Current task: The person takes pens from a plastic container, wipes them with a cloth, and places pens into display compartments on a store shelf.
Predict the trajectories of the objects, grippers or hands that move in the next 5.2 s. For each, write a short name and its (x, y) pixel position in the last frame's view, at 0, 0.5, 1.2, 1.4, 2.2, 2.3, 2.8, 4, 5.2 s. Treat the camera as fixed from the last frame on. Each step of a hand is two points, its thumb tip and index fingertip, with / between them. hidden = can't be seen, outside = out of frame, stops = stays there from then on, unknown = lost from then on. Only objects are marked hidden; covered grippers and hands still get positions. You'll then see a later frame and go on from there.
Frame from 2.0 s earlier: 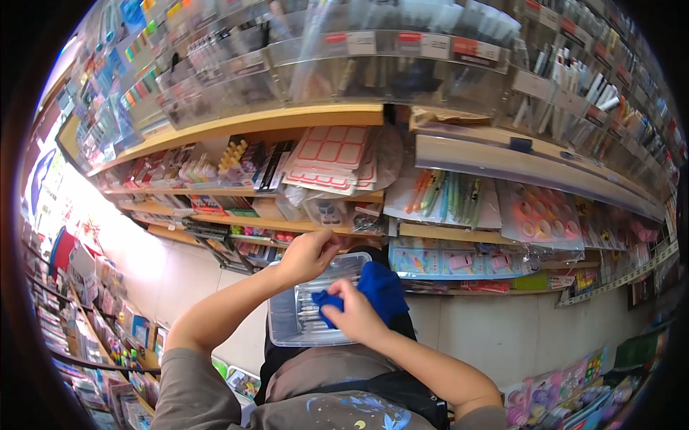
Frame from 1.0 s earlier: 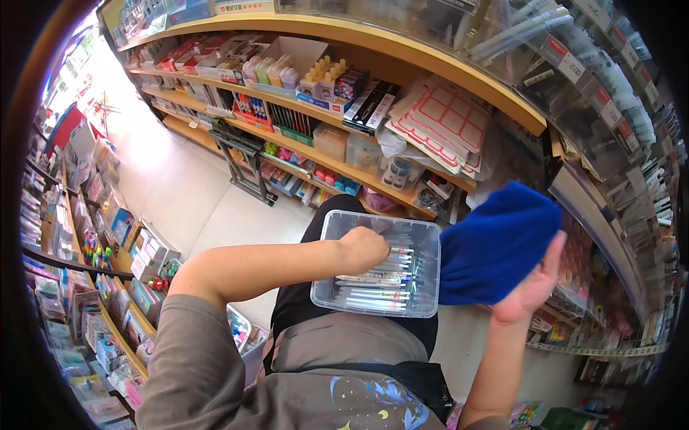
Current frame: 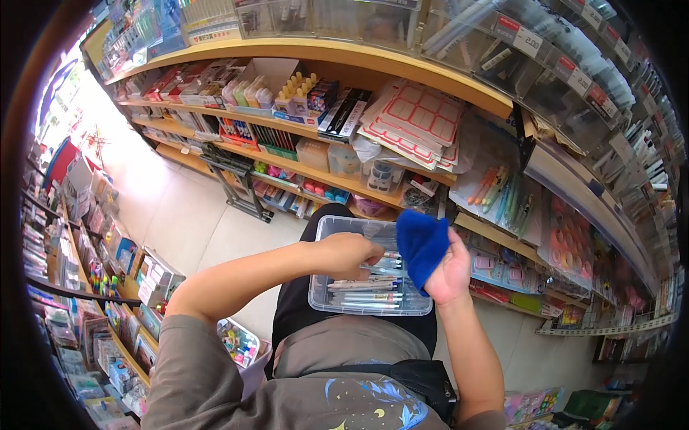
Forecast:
blue cloth: (421, 245) (429, 252) (434, 254) (424, 253) (433, 252) (432, 252) (442, 249) (488, 259) (563, 290)
light blue pen: (381, 268) (385, 242) (329, 202) (374, 232) (345, 195) (349, 206) hidden (444, 230) (437, 216)
left hand: (364, 274)/(367, 263) (393, 250)/(390, 243) (313, 175)/(316, 183) (365, 206)/(367, 209) (351, 190)/(350, 173) (356, 194)/(358, 173) (402, 276)/(401, 242) (454, 249)/(461, 226) (450, 229)/(449, 227)
right hand: (446, 227)/(419, 216) (388, 255)/(382, 252) (404, 254)/(394, 254) (408, 245)/(391, 243) (401, 253)/(389, 248) (416, 245)/(403, 237) (413, 243)/(406, 232) (528, 228)/(518, 223) (622, 257)/(622, 246)

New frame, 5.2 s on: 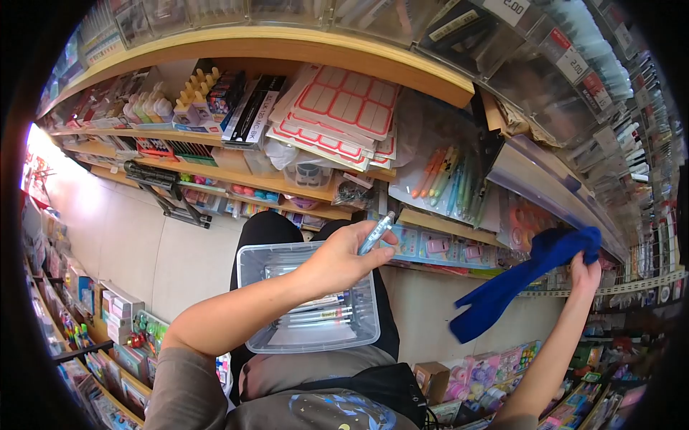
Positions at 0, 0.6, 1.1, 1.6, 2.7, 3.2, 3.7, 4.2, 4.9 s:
blue cloth: (527, 274) (511, 234) (524, 229) stops
light blue pen: (375, 235) (367, 236) (360, 249) (355, 250) (358, 246) hidden hidden hidden hidden
bunch of mint green and blue pens: (461, 185) (461, 185) (461, 185) (462, 182) (487, 213) (372, 238) (310, 257) (307, 273) (308, 271)
bunch of orange and yellow pens: (436, 172) (436, 172) (436, 172) (436, 172) (436, 172) (436, 172) (436, 172) (435, 177) (431, 186)
left hand: (392, 252)/(391, 246) (385, 246)/(385, 244) (362, 208)/(390, 230) (355, 207)/(382, 229) (350, 197)/(387, 225) (374, 220)/(387, 221) (319, 234)/(340, 226) (310, 236)/(326, 247) (311, 234)/(331, 243)
right hand: (592, 240)/(592, 230) (535, 198)/(542, 196) (481, 189)/(492, 180) (453, 185)/(465, 174) (480, 195)/(488, 182) (360, 243)/(384, 200) (295, 293)/(334, 216) (438, 171)/(446, 167) (427, 166)/(434, 170)

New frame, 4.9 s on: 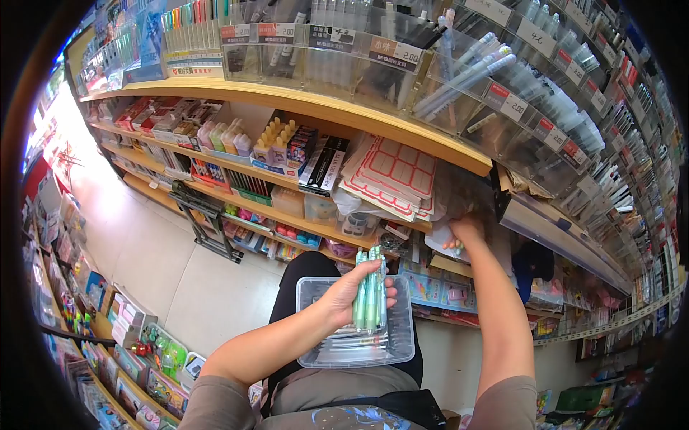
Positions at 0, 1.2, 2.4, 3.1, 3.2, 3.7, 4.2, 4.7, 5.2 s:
clear plastic container of pens: (354, 325) (354, 325) (354, 325) (354, 325) (354, 325) (354, 325) (354, 325) (356, 322) (448, 318)
bunch of mint green and blue pens: (368, 290) (371, 290) (359, 314) (358, 316) (359, 316) (359, 315) (360, 315) (358, 312) (338, 315)
bunch of orange and yellow pens: (455, 239) (462, 252) (384, 296) (384, 304) (384, 305) (381, 301) (383, 296) (379, 294) (359, 290)
green pen with yellow clip: hidden hidden hidden hidden hidden hidden (389, 299) (384, 295) (365, 290)
pale yellow pen: hidden hidden (378, 293) (379, 303) (380, 303) (376, 298) (376, 297) (371, 292) (349, 284)
left hand: (375, 262)/(387, 271) (376, 260)/(391, 271) (369, 288)/(381, 294) (372, 292)/(381, 298) (372, 292)/(381, 298) (372, 292)/(381, 296) (370, 293)/(381, 293) (368, 288)/(385, 284) (341, 281)/(370, 273)
right hand: (454, 221)/(459, 224) (455, 249)/(455, 237) (380, 286)/(397, 254) (379, 288)/(392, 260) (379, 288)/(392, 260) (382, 281)/(391, 256) (380, 281)/(396, 253) (403, 316)/(411, 306) (488, 336)/(492, 338)

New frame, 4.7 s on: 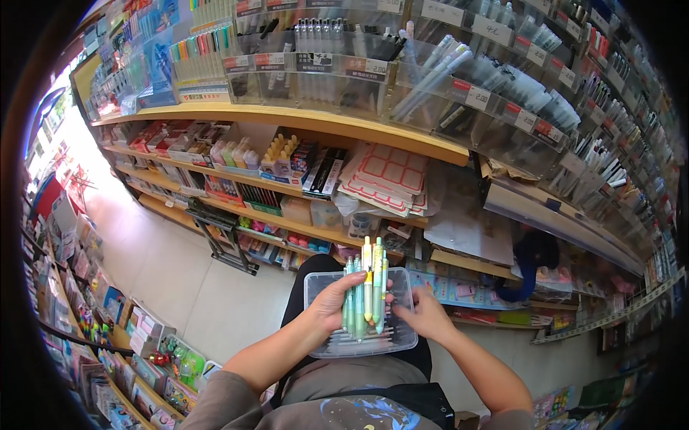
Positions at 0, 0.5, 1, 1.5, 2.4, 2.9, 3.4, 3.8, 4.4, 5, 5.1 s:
clear plastic container of pens: (360, 314) (445, 303) (514, 250) (500, 220) hidden hidden hidden hidden hidden hidden hidden
bunch of mint green and blue pens: (356, 298) (333, 293) (352, 304) (363, 295) (286, 183) (235, 70) outside outside outside outside outside
bunch of orange and yellow pens: (375, 279) (350, 269) (371, 285) (380, 276) (305, 178) (265, 61) outside outside outside outside outside
green pen with yellow clip: (378, 279) (353, 266) (372, 283) (381, 278) (312, 193) outside hidden outside hidden hidden hidden
pale yellow pen: (367, 278) (342, 266) (363, 283) (373, 274) (306, 197) (255, 63) outside outside outside outside hidden
left hand: (363, 274)/(381, 272) (333, 261)/(361, 257) (356, 279)/(378, 273) (369, 271)/(386, 269) (305, 205)/(319, 208) (243, 61)/(268, 77) outside outside outside outside outside
right hand: (403, 304)/(410, 296) (486, 319)/(490, 321) (535, 267)/(531, 269) (486, 260)/(481, 263) (296, 161)/(301, 149) outside unknown

